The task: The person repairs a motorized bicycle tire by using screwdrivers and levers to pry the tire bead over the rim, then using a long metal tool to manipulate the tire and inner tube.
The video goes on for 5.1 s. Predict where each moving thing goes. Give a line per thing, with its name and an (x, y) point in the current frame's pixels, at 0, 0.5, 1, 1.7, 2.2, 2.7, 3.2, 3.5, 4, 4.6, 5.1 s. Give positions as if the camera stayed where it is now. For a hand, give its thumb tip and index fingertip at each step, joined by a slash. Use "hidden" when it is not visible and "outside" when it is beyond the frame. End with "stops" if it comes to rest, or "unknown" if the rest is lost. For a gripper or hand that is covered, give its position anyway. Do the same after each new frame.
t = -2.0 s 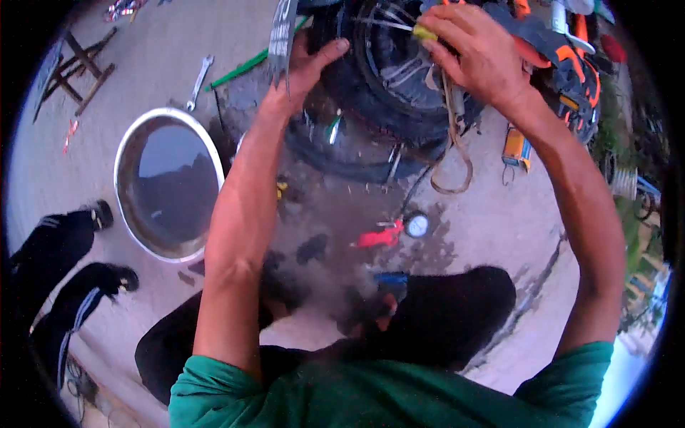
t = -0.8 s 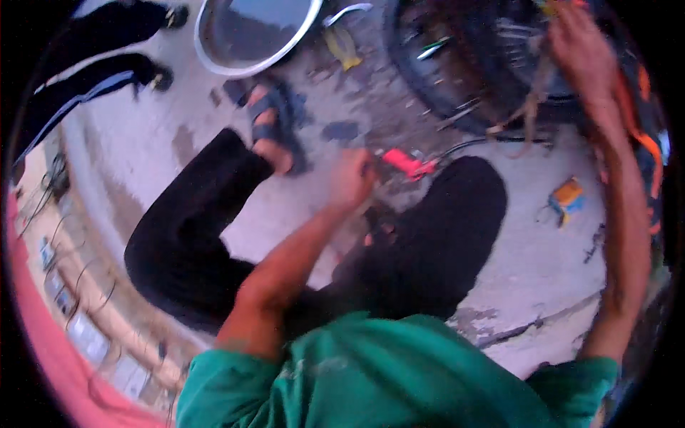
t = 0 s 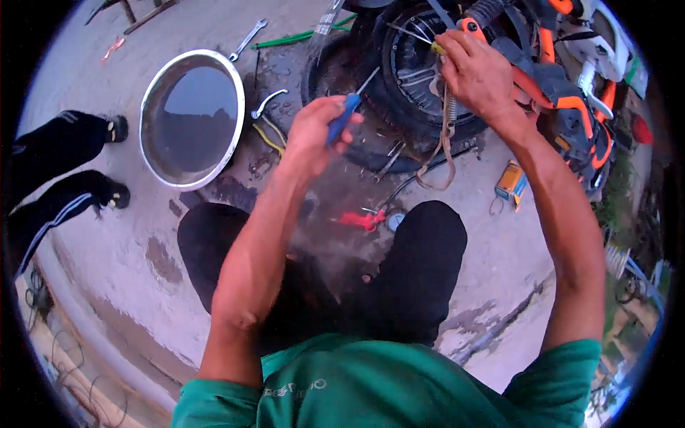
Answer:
yellow-handled screwdriver: (432, 45) (436, 48) (440, 49) (442, 46) (452, 48) (443, 48) (437, 46) (437, 49) (433, 56) (431, 46) (433, 47)
blue-handled screwdriver: (351, 105) (329, 163) (309, 184) stops
long metal tire lever: hidden hidden hidden hidden hidden (246, 333) (247, 212) (349, 137) (337, 150) (352, 141) (353, 136)
left hand: (339, 105)/(347, 101) (323, 176)/(321, 166) (172, 208)/(171, 197) (309, 309)/(309, 310) (320, 328)/(320, 326) (246, 331)/(241, 312) (250, 268)/(239, 226) (338, 175)/(338, 143) (326, 154)/(345, 150) (341, 190)/(340, 170) (335, 179)/(337, 158)
right hand: (448, 55)/(442, 38) (455, 57)/(445, 39) (459, 62)/(444, 41) (461, 59)/(447, 37) (469, 58)/(456, 39) (462, 58)/(449, 38) (453, 61)/(444, 41) (454, 62)/(443, 42) (448, 76)/(442, 54) (447, 64)/(439, 42) (449, 64)/(440, 42)

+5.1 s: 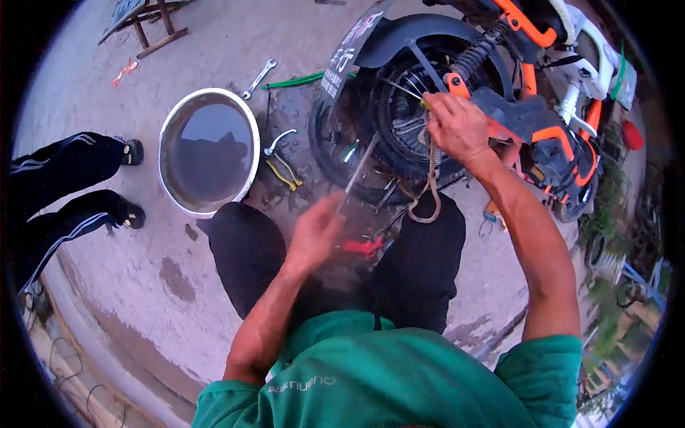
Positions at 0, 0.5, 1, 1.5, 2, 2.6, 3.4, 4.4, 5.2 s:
long metal tire lever: (355, 179) (330, 164) (356, 171) (339, 159) (361, 168) (366, 157) (337, 204) (330, 158) (343, 158)
left hand: (341, 216)/(342, 197) (302, 190)/(312, 173) (342, 210)/(343, 188) (321, 191)/(328, 172) (349, 192)/(347, 182) (354, 175)/(355, 173) (358, 220)/(352, 203) (307, 192)/(318, 170) (331, 195)/(331, 171)

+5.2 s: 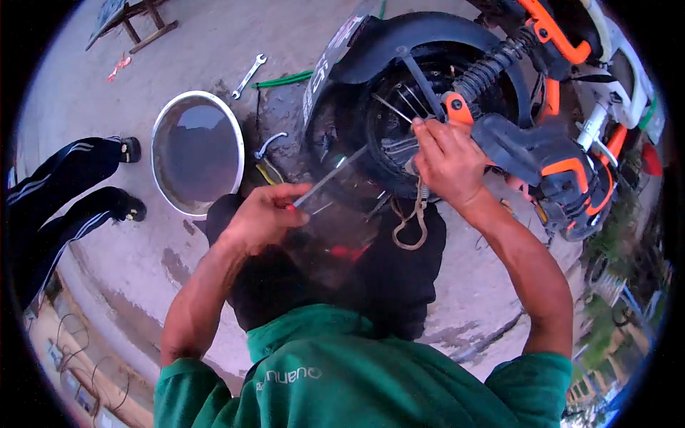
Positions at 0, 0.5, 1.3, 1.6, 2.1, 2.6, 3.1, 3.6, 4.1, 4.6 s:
yellow-handled screwdriver: (412, 123) (414, 129) (418, 122) (423, 123) (420, 119) (423, 118) (420, 122) (419, 121) (406, 143) (404, 144)
long metal tire lever: (323, 182) (391, 207) (424, 171) (429, 191) (396, 181) (330, 203) (334, 215) (326, 202) (355, 210) (351, 202)
left hand: (307, 224)/(312, 194) (412, 214)/(413, 220) (423, 144)/(446, 172) (455, 186)/(450, 215) (423, 219)/(414, 220) (324, 243)/(325, 233) (316, 239)/(329, 224) (298, 218)/(310, 209) (323, 215)/(335, 210) (326, 198)/(336, 197)
right hand: (425, 149)/(418, 122) (428, 143)/(422, 123) (429, 146)/(428, 116) (437, 136)/(427, 111) (435, 134)/(426, 116) (433, 131)/(427, 113) (437, 131)/(428, 114) (437, 131)/(428, 117) (427, 140)/(423, 129) (429, 134)/(424, 124)

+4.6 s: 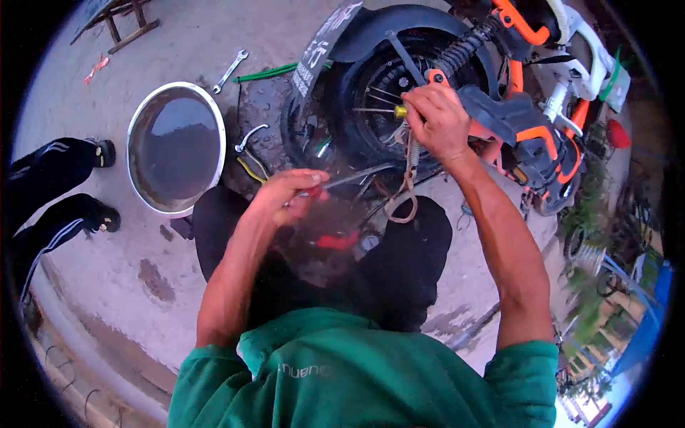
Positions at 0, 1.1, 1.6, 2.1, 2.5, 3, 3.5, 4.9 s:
yellow-handled screwdriver: (395, 111) hidden hidden hidden hidden hidden (404, 94) (404, 94)
long metal tire lever: (340, 181) (295, 148) (304, 139) (310, 164) (315, 162) (315, 161) (401, 175) (340, 85)
black scooter rear wheel with tire: (407, 109) (404, 117) (405, 111) (406, 106) (412, 111) (409, 113) (393, 128) (415, 107)
left hand: (315, 178)/(324, 178) (269, 158)/(273, 153) (295, 150)/(298, 141) (297, 183)/(302, 171) (300, 181)/(304, 172) (300, 180)/(304, 172) (356, 186)/(354, 178) (366, 115)/(341, 115)
right hand: (413, 106)/(409, 96) (379, 107)/(381, 80) (394, 113)/(374, 90) (381, 120)/(368, 106) (369, 121)/(368, 112) (371, 120)/(370, 121) (387, 162)/(384, 182) (351, 65)/(348, 60)

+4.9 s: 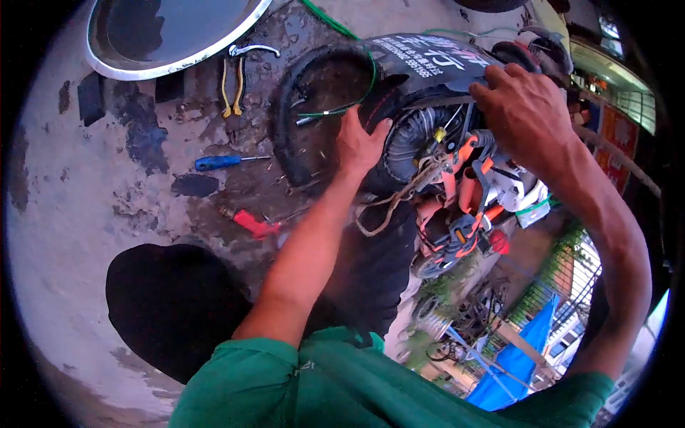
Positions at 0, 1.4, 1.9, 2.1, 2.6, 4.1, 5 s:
long metal tire lever: (462, 101) (419, 96) (405, 86) (410, 90) (423, 101) (444, 153) (436, 159)
left hand: (389, 122)/(358, 103) (394, 113)/(368, 100) (394, 113)/(369, 99) (393, 111)/(369, 98) (397, 113)/(369, 98) (400, 118)/(372, 98) (412, 106)/(394, 80)
right hand: (495, 105)/(492, 98) (443, 103)/(448, 103) (410, 61)/(411, 61) (435, 102)/(444, 100) (449, 108)/(459, 109) (458, 195)/(452, 161) (452, 190)/(450, 167)

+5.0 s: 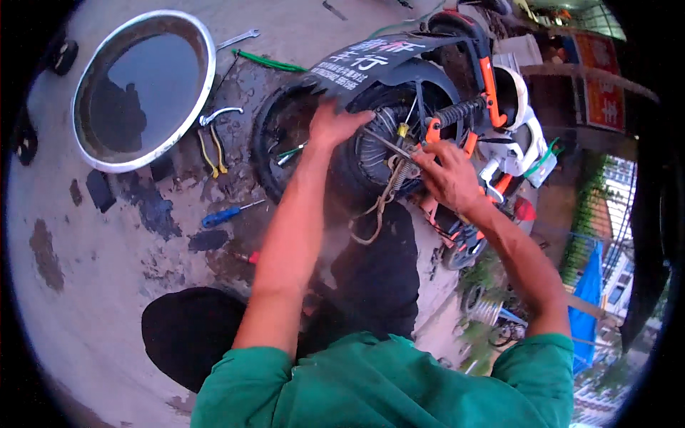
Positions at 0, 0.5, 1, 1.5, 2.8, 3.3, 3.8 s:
long metal tire lever: (405, 153) (401, 154) (399, 153) (401, 154) hidden (387, 190) (503, 175)
black scooter rear wheel with tire: (390, 144) (381, 139) (369, 136) (376, 141) (379, 136) (385, 144) (389, 138)
left hand: (368, 113)/(346, 95) (356, 114)/(319, 83) (347, 108)/(312, 79) (349, 103)/(323, 91) (333, 96)/(315, 91) (341, 103)/(324, 94) (351, 108)/(318, 98)
right hand: (431, 176)/(419, 156) (419, 174)/(411, 156) (414, 171)/(407, 154) (419, 170)/(410, 156) (418, 174)/(421, 171) (387, 198)/(385, 205) (497, 210)/(490, 201)

